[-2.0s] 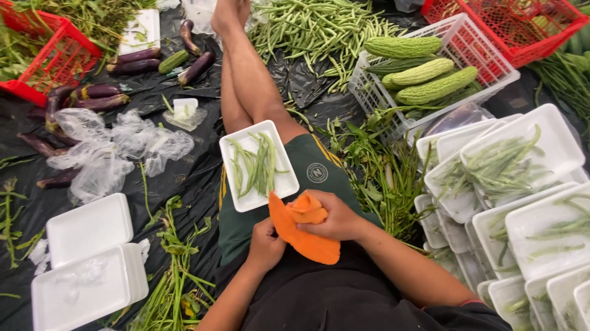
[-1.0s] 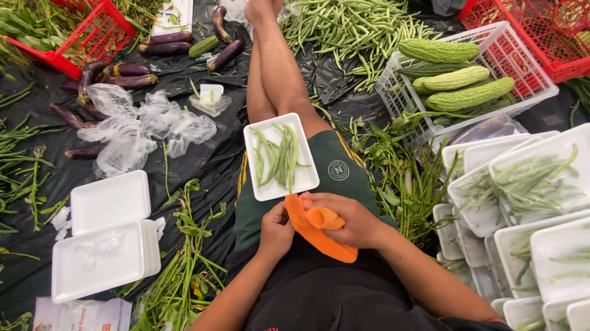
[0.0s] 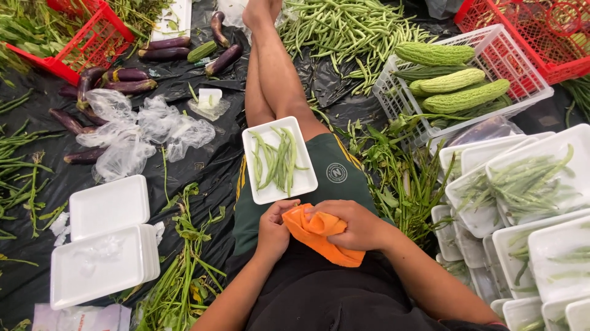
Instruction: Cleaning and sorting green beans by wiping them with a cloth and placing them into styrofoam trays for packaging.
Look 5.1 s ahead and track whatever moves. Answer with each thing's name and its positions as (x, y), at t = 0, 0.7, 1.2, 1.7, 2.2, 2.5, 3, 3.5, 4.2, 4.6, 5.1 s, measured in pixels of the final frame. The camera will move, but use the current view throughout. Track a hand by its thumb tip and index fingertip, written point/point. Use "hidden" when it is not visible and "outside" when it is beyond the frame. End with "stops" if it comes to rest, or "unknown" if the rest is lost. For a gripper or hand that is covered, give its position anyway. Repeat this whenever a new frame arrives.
orange cloth: (321, 234) (322, 234) (333, 219) (335, 239) (324, 230) (330, 237) (324, 229) (314, 238) (325, 231) (341, 233) (333, 234)
left hand: (299, 212)/(298, 202) (292, 212)/(293, 203) (300, 213)/(302, 203) (295, 209)/(297, 200) (306, 215)/(303, 213) (301, 212)/(301, 208) (305, 215)/(306, 206) (295, 213)/(296, 208) (304, 214)/(302, 210) (290, 206)/(290, 203) (302, 211)/(301, 208)
right hand: (332, 230)/(308, 219) (321, 232)/(306, 213) (343, 219)/(325, 198) (343, 237)/(332, 229) (331, 225)/(315, 220) (336, 234)/(317, 230) (314, 224)/(312, 214) (310, 241)/(305, 214) (311, 225)/(314, 214) (327, 227)/(325, 220) (321, 225)/(317, 221)

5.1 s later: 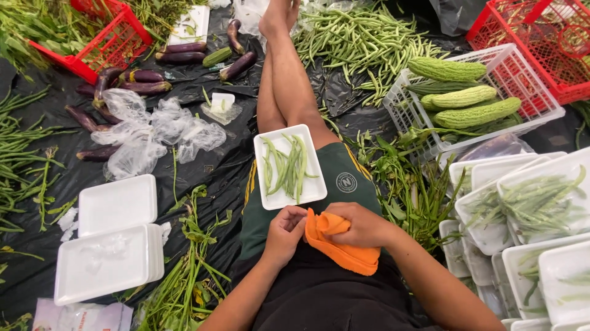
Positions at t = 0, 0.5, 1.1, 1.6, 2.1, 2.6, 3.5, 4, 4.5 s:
orange cloth: (338, 242) (340, 237) (339, 236) (338, 237) (335, 241) (343, 231) (332, 243) stops
green bean: (298, 218) (293, 214) (285, 168) hidden hidden hidden hidden hidden hidden
green bean: hidden hidden hidden hidden hidden (381, 204) (318, 239) (323, 238) (328, 237)
left hand: (308, 218)/(307, 215) (287, 205)/(284, 201) (296, 167)/(292, 161) (310, 235)/(310, 227) (304, 229)/(294, 235) (302, 221)/(305, 220) (310, 228)/(318, 220) (318, 243)/(320, 238) (319, 245)/(319, 240)
right hand: (327, 233)/(322, 229) (329, 233)/(333, 229) (328, 232)/(331, 227) (355, 205)/(346, 192) (364, 243)/(354, 233) (393, 208)/(384, 205) (331, 236)/(329, 234) (334, 233)/(329, 233) (343, 222)/(340, 232)

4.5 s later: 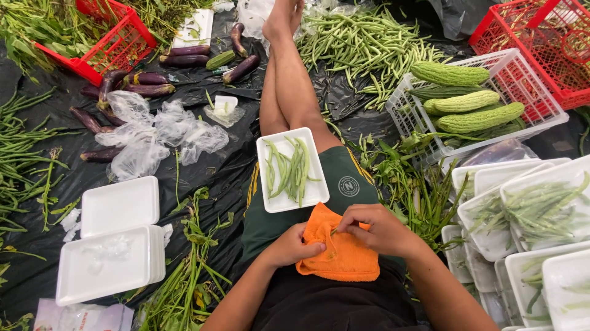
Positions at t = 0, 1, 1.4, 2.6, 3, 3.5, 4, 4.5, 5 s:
orange cloth: (337, 247) (334, 250) (336, 247) (332, 252) (333, 251) (336, 247) (334, 250) (339, 262) (347, 256)
green bean: (332, 240) (321, 233) (338, 205) (331, 246) (332, 244) (363, 187) (308, 168) hidden hidden
left hand: (322, 248)/(323, 243) (317, 237)/(319, 242) (317, 236)/(321, 242) (321, 252)/(320, 249) (321, 251)/(318, 249) (319, 255)/(317, 249) (319, 257)/(318, 250) (321, 257)/(328, 243) (332, 267)/(331, 239)
right hand: (347, 226)/(343, 235) (319, 234)/(315, 202) (334, 213)/(335, 184) (333, 240)/(330, 237) (333, 237)/(332, 235) (371, 194)/(374, 188) (306, 176)/(307, 169) (342, 250)/(338, 244) (359, 212)/(359, 211)

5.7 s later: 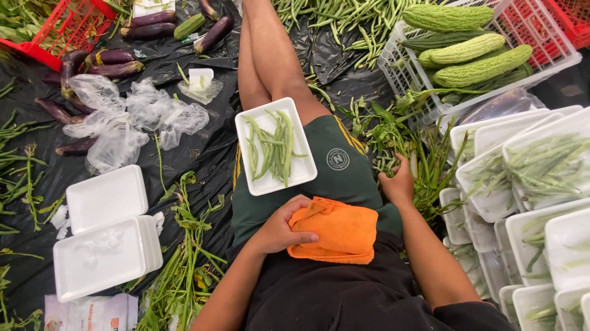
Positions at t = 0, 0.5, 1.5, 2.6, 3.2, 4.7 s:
green bean: hidden hidden (411, 138) (330, 214) (321, 188) (322, 229)
left hand: (320, 242)/(317, 215) (321, 242)/(317, 215) (309, 238)/(310, 183) (319, 226)/(323, 204) (314, 236)/(318, 197) (319, 237)/(326, 217)
right hand: (383, 174)/(398, 155) (376, 168)/(388, 157) (431, 134)/(440, 126) (341, 202)/(337, 208) (341, 204)/(333, 191) (358, 225)/(340, 233)

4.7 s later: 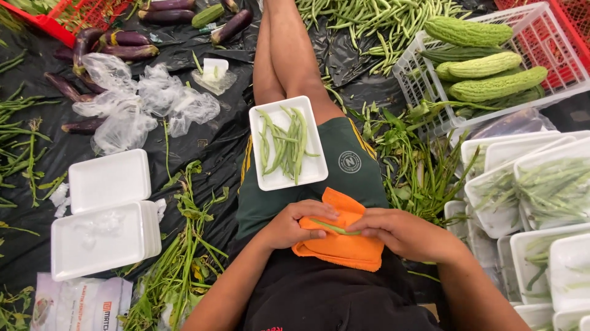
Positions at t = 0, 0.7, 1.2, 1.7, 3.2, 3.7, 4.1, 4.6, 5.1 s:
green bean: (332, 227) (379, 217) (310, 219) (355, 236) (351, 191) (346, 236) (342, 225) (321, 205) (323, 222)
left hand: (328, 235)/(336, 215) (323, 231)/(329, 204) (325, 235)/(328, 200) (328, 227)/(329, 221) (315, 230)/(326, 190) (327, 231)/(331, 218) (326, 229)/(329, 214) (323, 238)/(321, 181) (324, 236)/(329, 211)
right hand: (368, 226)/(349, 233) (410, 220)/(394, 214) (339, 227)/(326, 227) (376, 232)/(361, 239) (377, 207)/(369, 196) (367, 241)/(361, 244) (344, 230)/(334, 225) (338, 212)/(317, 205) (345, 237)/(326, 224)

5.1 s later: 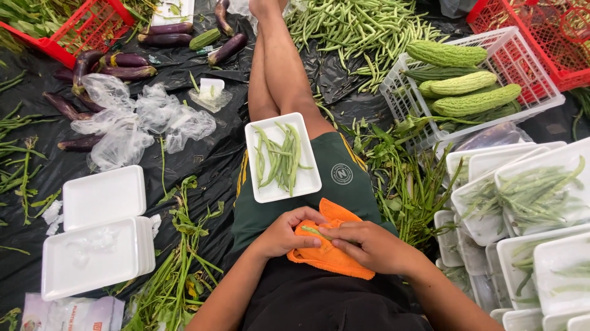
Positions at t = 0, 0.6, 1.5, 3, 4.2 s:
green bean: (316, 232) (331, 235) (319, 232) (342, 250) (272, 177)
left hand: (318, 246)/(322, 221) (318, 239)/(323, 229) (320, 241)/(324, 214) (315, 242)/(314, 238) (317, 236)/(317, 233)
right hand: (338, 246)/(319, 233) (348, 248)/(332, 241) (340, 241)/(323, 243) (359, 252)/(346, 253) (268, 177)/(274, 164)

